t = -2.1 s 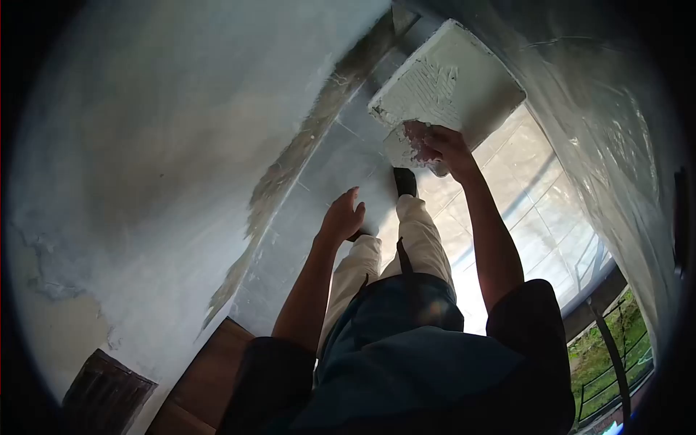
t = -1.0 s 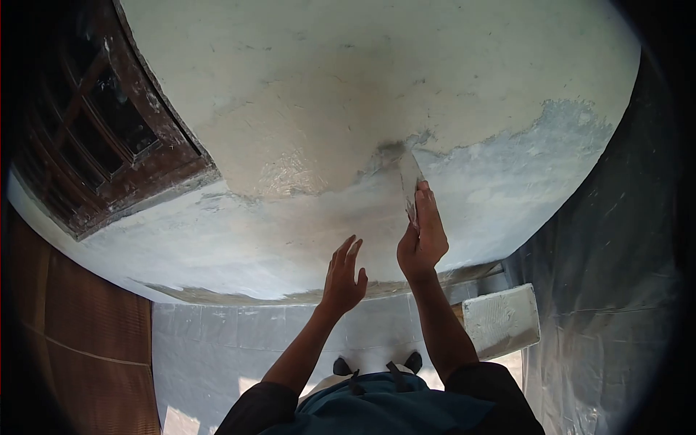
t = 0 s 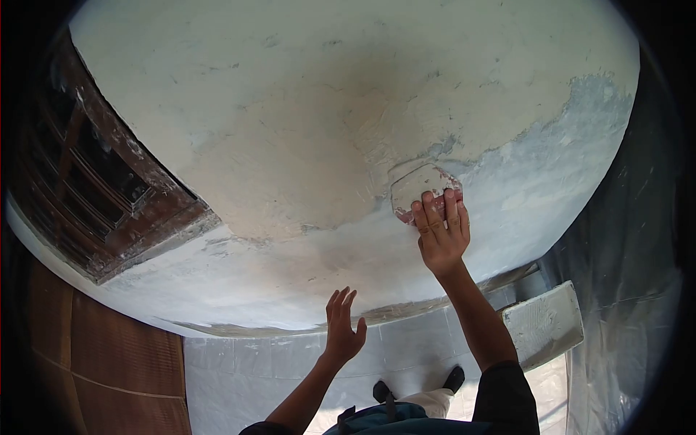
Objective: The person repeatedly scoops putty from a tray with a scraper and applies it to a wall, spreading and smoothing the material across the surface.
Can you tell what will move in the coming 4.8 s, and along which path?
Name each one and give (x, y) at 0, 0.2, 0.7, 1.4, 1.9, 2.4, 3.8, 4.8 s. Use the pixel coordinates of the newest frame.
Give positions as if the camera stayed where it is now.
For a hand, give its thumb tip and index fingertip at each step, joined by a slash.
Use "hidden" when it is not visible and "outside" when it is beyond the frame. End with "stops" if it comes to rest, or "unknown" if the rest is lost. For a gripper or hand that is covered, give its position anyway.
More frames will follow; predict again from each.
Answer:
putty-covered red scraper: (425, 192) (433, 214) (464, 187) (424, 153) (481, 143) (441, 162) (460, 154) (486, 160)
left hand: (361, 320)/(354, 293) (376, 319)/(371, 290) (415, 282)/(401, 249) (413, 276)/(395, 244) (409, 279)/(394, 245) (412, 280)/(397, 247) (411, 284)/(398, 249) (407, 291)/(400, 253)
right hand: (425, 217)/(419, 200) (433, 240)/(426, 223) (492, 180)/(482, 150) (451, 147)/(441, 124) (498, 143)/(503, 122) (473, 157)/(475, 140) (483, 153)/(487, 141) (507, 155)/(511, 150)

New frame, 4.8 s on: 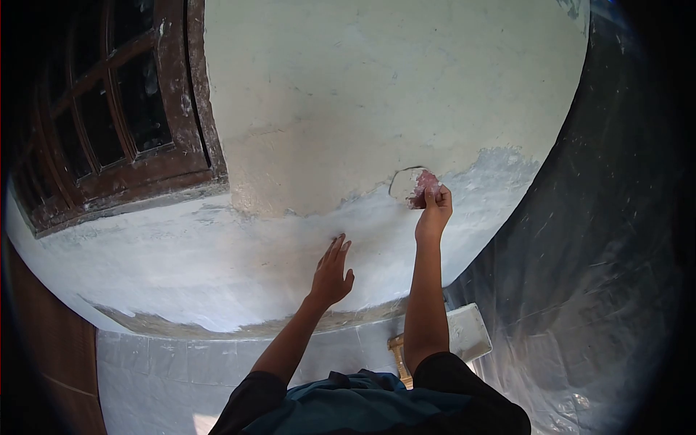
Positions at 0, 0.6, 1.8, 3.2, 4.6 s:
putty-covered red scraper: (414, 188) (408, 183) (446, 241) (471, 339) (439, 349)
left hand: (349, 273)/(348, 243) (353, 275)/(354, 246) (398, 301)/(402, 273) (417, 360)/(422, 347) unknown
right hand: (428, 187)/(431, 184) (422, 186)/(425, 182) (457, 245)/(459, 243) (476, 342)/(479, 338) (448, 347)/(446, 346)

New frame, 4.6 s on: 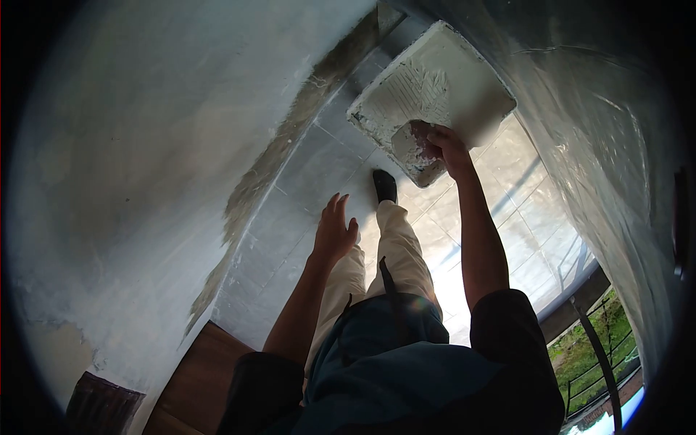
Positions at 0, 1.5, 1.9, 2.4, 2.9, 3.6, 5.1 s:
putty-covered red scraper: (414, 145) (52, 352) (41, 320) (41, 304) (59, 313) hidden hidden
right hand: (430, 135)/(425, 132) (68, 351)/(51, 363) (68, 318)/(51, 336) (64, 307)/(50, 316) (87, 322)/(72, 327) unknown

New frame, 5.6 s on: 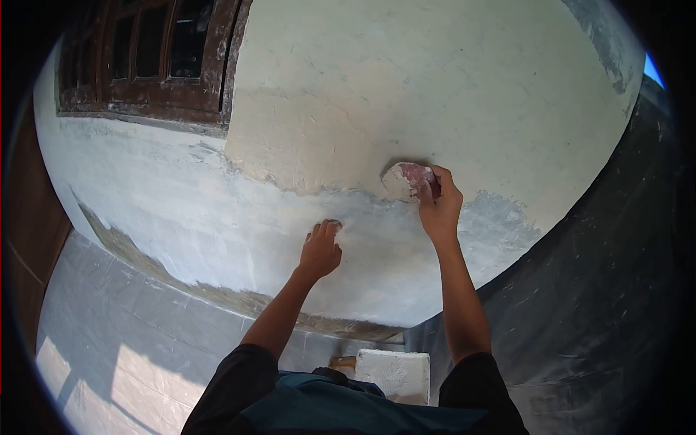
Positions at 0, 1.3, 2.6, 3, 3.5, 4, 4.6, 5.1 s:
putty-covered red scraper: (410, 182) (399, 186) (388, 188) (391, 196) (402, 216) (382, 209) (382, 219) (384, 211)
left hand: (335, 246)/(338, 228) (337, 248)/(339, 229) (336, 249)/(338, 229) (334, 249)/(337, 228) (327, 241)/(333, 227) (318, 240)/(325, 235) (306, 243)/(312, 243) (309, 245)/(315, 247)
right hand: (425, 184)/(430, 167) (418, 187)/(423, 171) (404, 193)/(411, 180) (404, 203)/(413, 195) (410, 224)/(417, 221) (394, 221)/(399, 220) (392, 231)/(399, 229) (394, 224)/(400, 223)

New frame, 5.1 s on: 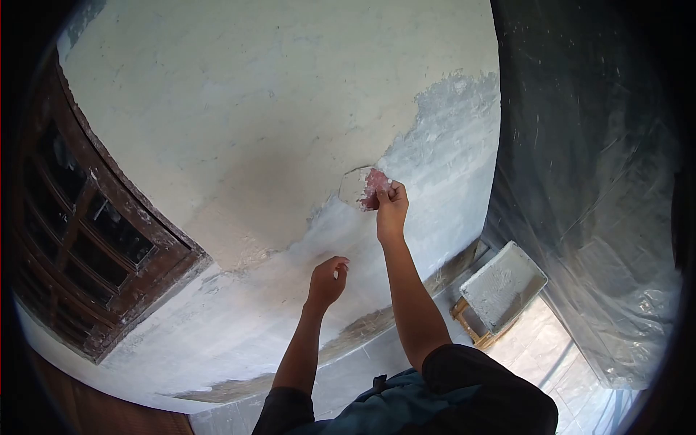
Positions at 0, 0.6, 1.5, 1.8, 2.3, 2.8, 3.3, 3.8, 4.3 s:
putty-covered red scraper: (364, 188) (367, 188) (370, 190) (376, 192) (382, 190) (385, 195) (368, 192) (349, 193) (343, 191)
left hand: (342, 265)/(347, 262) (354, 268)/(359, 264) (344, 265)/(346, 255) (345, 264)/(347, 254) (345, 267)/(347, 256) (358, 272)/(360, 264) (352, 275)/(354, 267) (345, 270)/(347, 261) (345, 252)/(345, 238)
right hand: (381, 189)/(384, 184) (385, 188)/(388, 184) (386, 189)/(387, 184) (392, 191)/(394, 186) (396, 188)/(398, 184) (399, 194)/(400, 189) (384, 193)/(385, 187) (366, 191)/(368, 183) (360, 190)/(361, 183)

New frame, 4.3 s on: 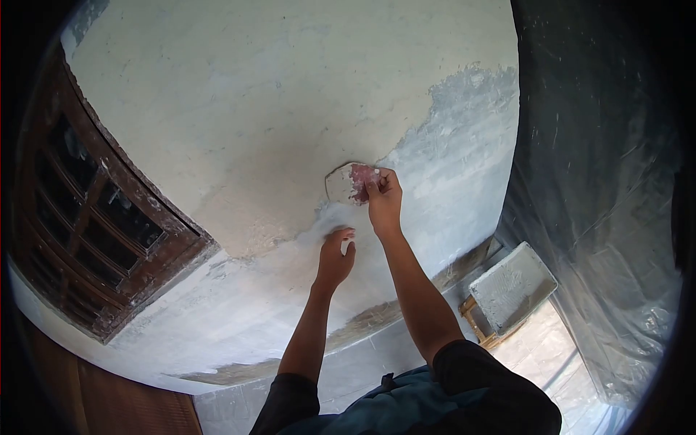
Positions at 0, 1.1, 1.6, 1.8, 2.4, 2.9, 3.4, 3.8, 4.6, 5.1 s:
putty-covered red scraper: (352, 183) (517, 274) (533, 275) (530, 272) (527, 272) (517, 293) (463, 280) (392, 242) (337, 216) (343, 214)
left hand: (352, 244)/(353, 230) (467, 296)/(469, 288) (483, 312)/(485, 306) (482, 319)/(484, 314) (476, 321)/(476, 316) (469, 325)/(469, 320) (434, 315)/(432, 307) (376, 285)/(374, 276) (324, 262)/(325, 255) (321, 262)/(324, 256)
right hand: (370, 182)/(371, 175) (525, 275)/(525, 274) (540, 277)/(541, 271) (536, 274)/(537, 268) (531, 270)/(533, 266) (523, 287)/(524, 283) (472, 277)/(470, 274) (405, 246)/(401, 238) (339, 236)/(330, 227) (344, 231)/(336, 224)

